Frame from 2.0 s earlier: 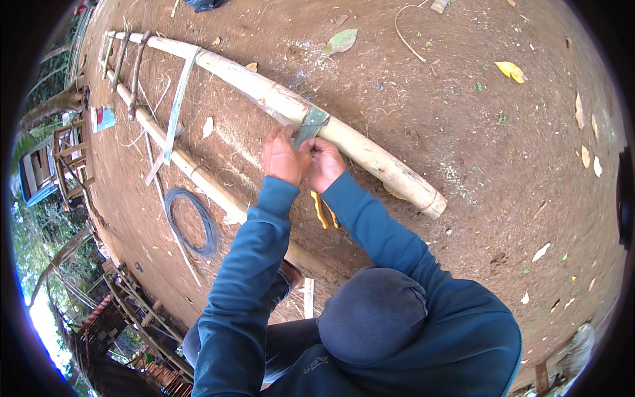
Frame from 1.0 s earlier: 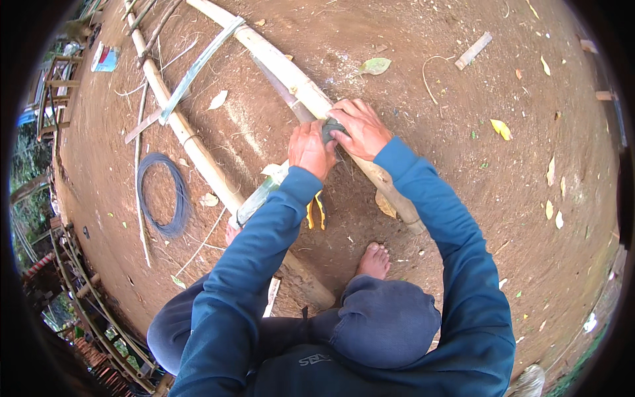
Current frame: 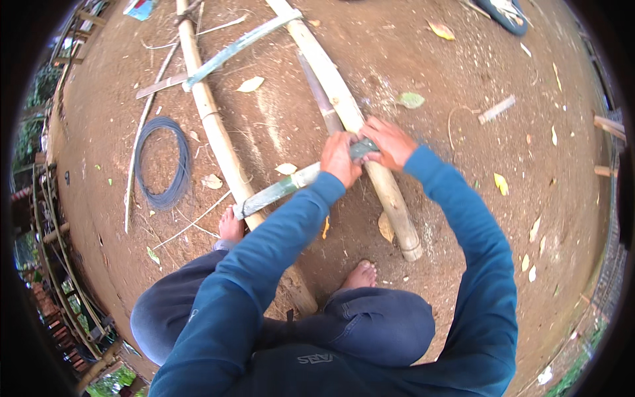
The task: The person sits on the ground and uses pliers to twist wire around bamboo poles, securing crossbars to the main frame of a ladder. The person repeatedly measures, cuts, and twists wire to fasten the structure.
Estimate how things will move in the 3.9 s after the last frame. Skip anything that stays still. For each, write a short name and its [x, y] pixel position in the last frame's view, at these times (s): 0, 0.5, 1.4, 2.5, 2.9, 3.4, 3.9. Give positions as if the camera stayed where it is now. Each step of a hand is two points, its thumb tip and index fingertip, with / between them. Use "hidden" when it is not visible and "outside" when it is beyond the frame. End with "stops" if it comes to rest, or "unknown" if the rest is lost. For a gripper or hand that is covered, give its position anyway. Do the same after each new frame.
bamboo ladder: [256, 84] [252, 74] [243, 48] [245, 49] [299, 143] [256, 72] [256, 72]
yellow-handled pliers: [325, 225] [325, 225] [325, 225] [325, 225] [325, 225] [325, 225] [329, 204]
left hand: [364, 158]/[356, 141] [245, 150]/[220, 147] [242, 162]/[226, 167] [247, 157]/[225, 167] [201, 144]/[194, 138] [192, 242]/[189, 236] [186, 232]/[184, 230]
right hand: [368, 160]/[364, 140] [382, 215]/[400, 194] [378, 225]/[392, 209] [385, 216]/[397, 201] [394, 210]/[408, 192] [337, 244]/[339, 232] [330, 221]/[343, 228]

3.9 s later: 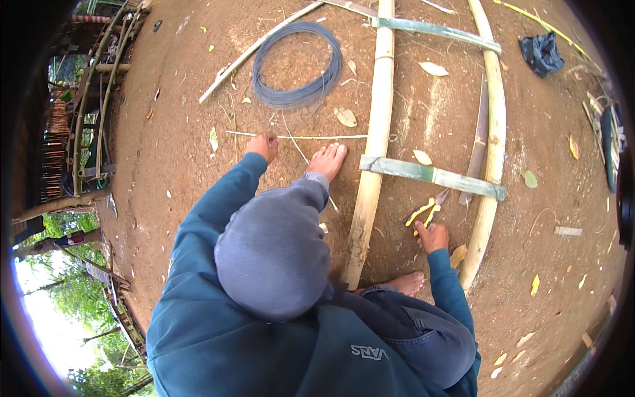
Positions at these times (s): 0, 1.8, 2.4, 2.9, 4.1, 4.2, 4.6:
yellow-handled pliers: [428, 209] [342, 16] [408, 20] [502, 55] [330, 98] [334, 98] [325, 88]
left hand: [278, 140]/[276, 137] [322, 1]/[323, 1] [302, 92]/[307, 93] [278, 88]/[283, 86] [304, 70]/[306, 68] stops
right hand: [417, 223]/[421, 236] [335, 32]/[343, 23] [411, 33]/[410, 31] [496, 57]/[496, 60] [334, 119]/[342, 116] [336, 118]/[341, 118] [328, 109]/[328, 107]

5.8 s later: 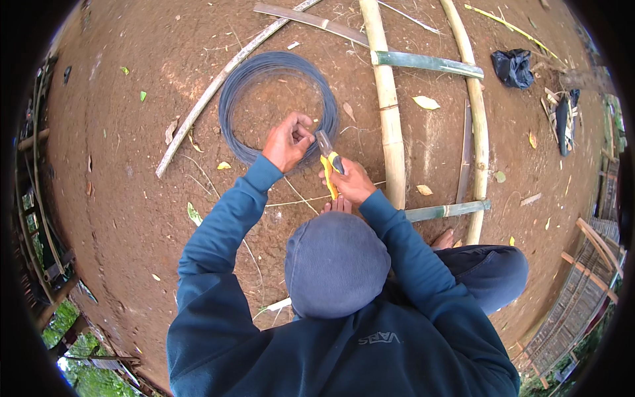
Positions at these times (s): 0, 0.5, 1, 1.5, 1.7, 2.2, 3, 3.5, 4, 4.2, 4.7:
yellow-handled pliers: [330, 162] [341, 155] [336, 156] [333, 153] [333, 156] [330, 170] [443, 147] [448, 161] stops
thin length of wire: [316, 132] [326, 136] [324, 136] [322, 137] [323, 140] [319, 140] hidden hidden hidden hidden [316, 52]
left hand: [309, 139]/[309, 126] [314, 142]/[311, 138] [313, 140]/[313, 136] [316, 143]/[315, 141] [316, 146]/[315, 144] [316, 120]/[325, 133] [326, 22]/[338, 45] outside [276, 11]/[304, 23] [250, 15]/[281, 25] [244, 23]/[270, 24]
right hand: [331, 173]/[325, 164] [339, 166]/[334, 157] [336, 167]/[329, 157] [328, 166]/[327, 167] [321, 165]/[328, 177] [323, 176]/[333, 180] [434, 138]/[460, 138] [430, 71]/[407, 67] [406, 52]/[428, 53] [391, 46]/[384, 49] [362, 75]/[352, 64]

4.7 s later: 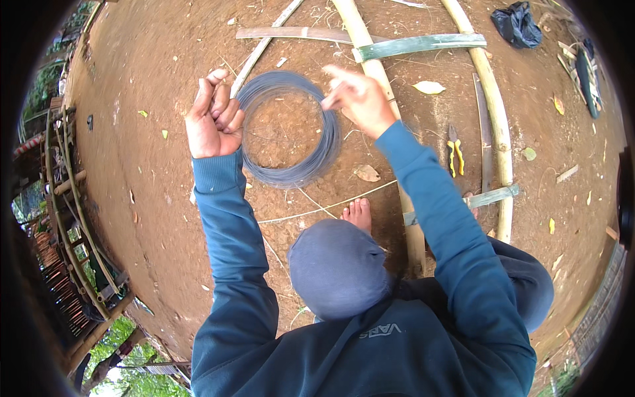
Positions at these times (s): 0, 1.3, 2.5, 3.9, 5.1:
thin length of wire: [278, 79] [285, 129] [380, 139] [401, 111] [458, 116]
left hand: [201, 80]/[223, 72] [217, 94]/[222, 99] [320, 123]/[315, 133] [354, 90]/[348, 104] [444, 126]/[443, 124]
right hand: [336, 84]/[324, 74] [334, 171]/[333, 182] [443, 190]/[450, 189] [447, 144]/[449, 146] [475, 109]/[466, 110]

